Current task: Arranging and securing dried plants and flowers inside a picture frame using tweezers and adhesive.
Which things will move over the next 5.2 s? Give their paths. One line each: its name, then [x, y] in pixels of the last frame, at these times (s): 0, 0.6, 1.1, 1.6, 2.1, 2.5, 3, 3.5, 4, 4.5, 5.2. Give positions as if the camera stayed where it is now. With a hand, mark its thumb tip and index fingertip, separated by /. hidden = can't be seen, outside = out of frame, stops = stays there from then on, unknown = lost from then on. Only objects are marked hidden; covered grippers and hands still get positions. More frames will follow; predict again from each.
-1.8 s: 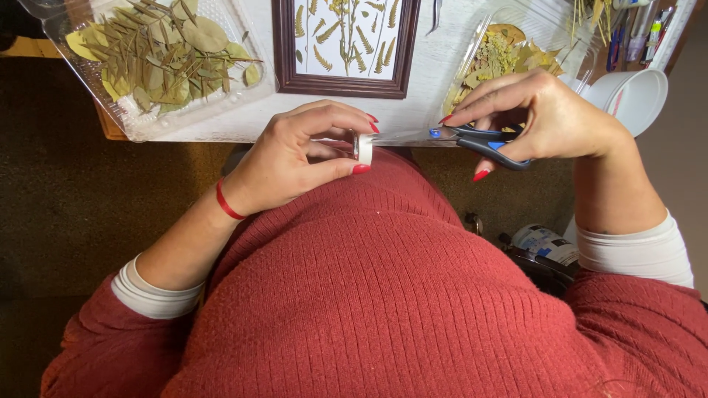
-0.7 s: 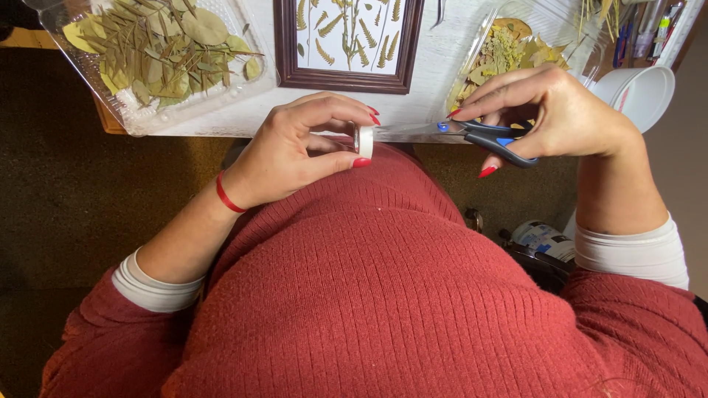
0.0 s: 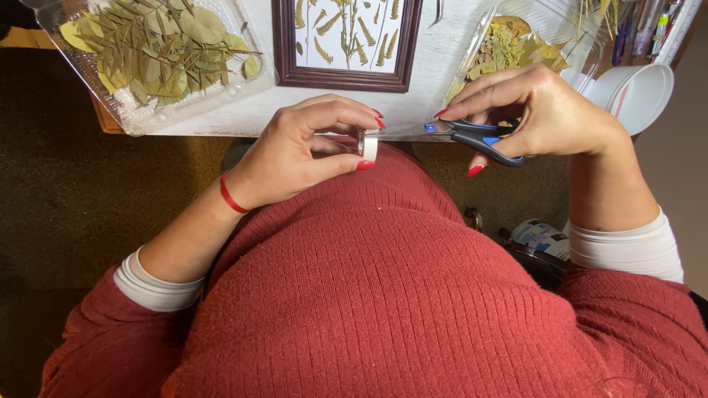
small white tape roll: [368, 145] [368, 144] [360, 36] outside outside outside outside outside outside hidden hidden
scissors with black and blue handles: [457, 132] [454, 131] [516, 16] outside outside outside stops
left hand: [358, 161]/[378, 129] [359, 161]/[378, 128] [363, 61]/outside outside outside outside outside outside outside outside outside
right hand: [481, 157]/[450, 116] [479, 152]/[450, 115] [521, 71]/outside outside outside outside outside outside outside outside outside

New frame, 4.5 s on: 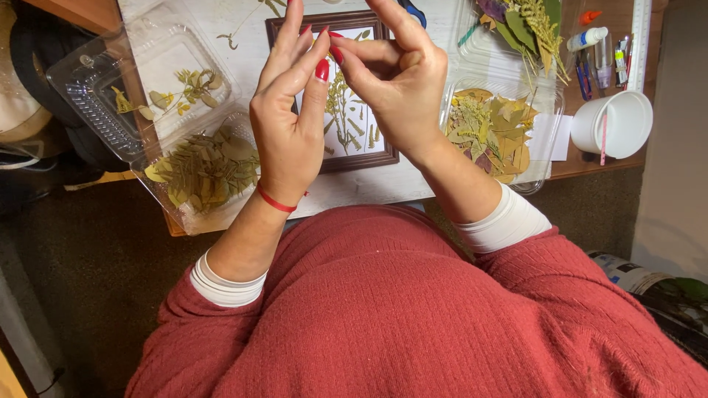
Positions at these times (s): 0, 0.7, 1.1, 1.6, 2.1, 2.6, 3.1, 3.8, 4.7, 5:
metal tweezers: [405, 82] [405, 82] [405, 82] [405, 82] [405, 82] [402, 67] [423, 57] [414, 104] [401, 115] [396, 123]
left hand: [320, 71]/[326, 38] [316, 68]/[322, 38] [317, 72]/[320, 41] [314, 69]/[322, 45] [284, 127]/[288, 100] [266, 119]/[302, 102] [262, 119]/[321, 114] [260, 131]/[325, 131] [264, 135]/[324, 149] [262, 134]/[324, 149]
right hand: [342, 56]/outside [344, 55]/outside [340, 56]/outside [349, 44]/outside [415, 37]/[414, 28] [406, 75]/[421, 73] [425, 69]/[436, 48] [388, 113]/[381, 101] [371, 122]/[366, 117] [363, 130]/[363, 123]

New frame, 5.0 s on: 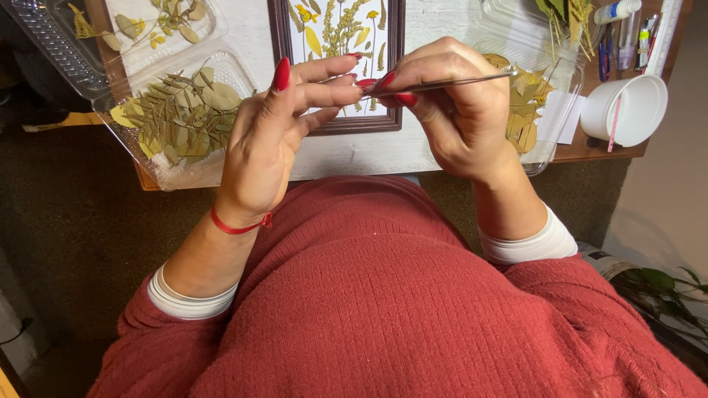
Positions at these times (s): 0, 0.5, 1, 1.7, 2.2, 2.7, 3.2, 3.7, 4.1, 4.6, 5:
metal tweezers: [445, 83] [436, 78] [448, 63] [435, 64] [438, 61] [444, 50] [425, 49] [423, 47] [428, 50] [458, 43] [447, 39]
left hand: [276, 78]/[347, 107] [278, 80]/[344, 105] [271, 82]/[339, 94] [263, 74]/[330, 75] [279, 79]/[342, 87] [275, 78]/[330, 63] [273, 73]/[334, 55] [286, 71]/[336, 48] [289, 67]/[329, 45] [330, 76]/[327, 70] [346, 53]/[346, 46]
right hand: [396, 88]/[400, 78] [394, 79]/[392, 81] [407, 69]/[400, 67] [401, 75]/[393, 71] [398, 73]/[397, 68] [415, 59]/[405, 50] [404, 60]/[392, 48] [398, 57]/[390, 49] [404, 58]/[396, 54] [442, 47]/[433, 48] [431, 43]/[423, 46]

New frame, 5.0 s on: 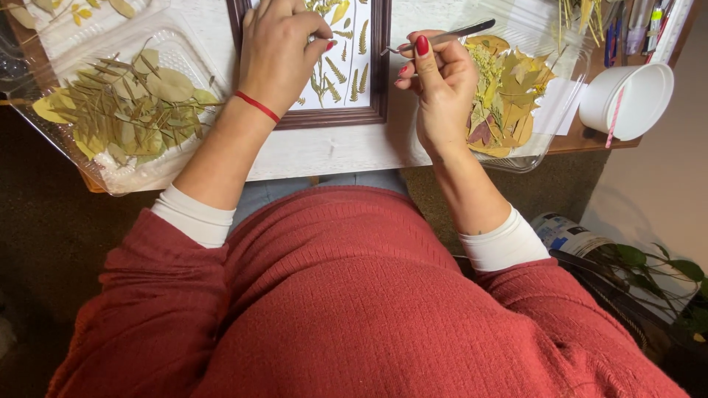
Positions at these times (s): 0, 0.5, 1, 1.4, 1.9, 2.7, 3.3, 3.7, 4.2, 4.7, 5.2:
metal tweezers: [441, 39] [434, 34] [338, 12] [326, 9] [322, 7] [319, 9] [318, 9] [314, 10] [323, 12] [401, 22] [412, 36]
left hand: [323, 44]/[323, 37] [326, 42]/[319, 47] [272, 59]/[264, 56] [267, 81]/[261, 80] [307, 102]/[301, 97] [316, 89]/[314, 90] [317, 91]/[315, 92] [315, 92]/[314, 94] [317, 90]/[311, 90] [311, 76]/[314, 73] [341, 90]/[331, 70]
right hand: [422, 42]/[413, 43] [414, 40]/[405, 40] [343, 13]/[340, 20] [326, 18]/[335, 21] [327, 22]/[341, 19] [323, 23]/[329, 21] [322, 24]/[326, 24] [320, 20]/[319, 21] [328, 19]/[328, 18] [382, 37]/[374, 27] [386, 60]/[387, 38]

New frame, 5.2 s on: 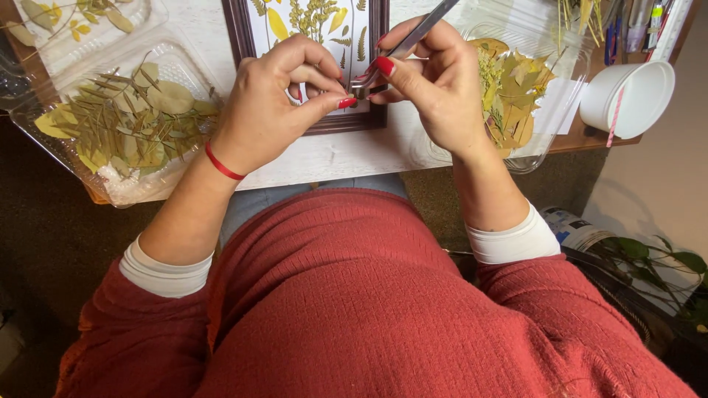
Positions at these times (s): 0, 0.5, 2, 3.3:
metal tweezers: [412, 40] [389, 74] [338, 19] [338, 22]
left hand: [343, 94]/[332, 75] [338, 103]/[314, 97] [295, 89]/[307, 68] [316, 98]/[315, 72]
right hand: [387, 63]/[387, 42] [372, 91]/[378, 60] [341, 27]/[354, 29] [337, 29]/[351, 33]

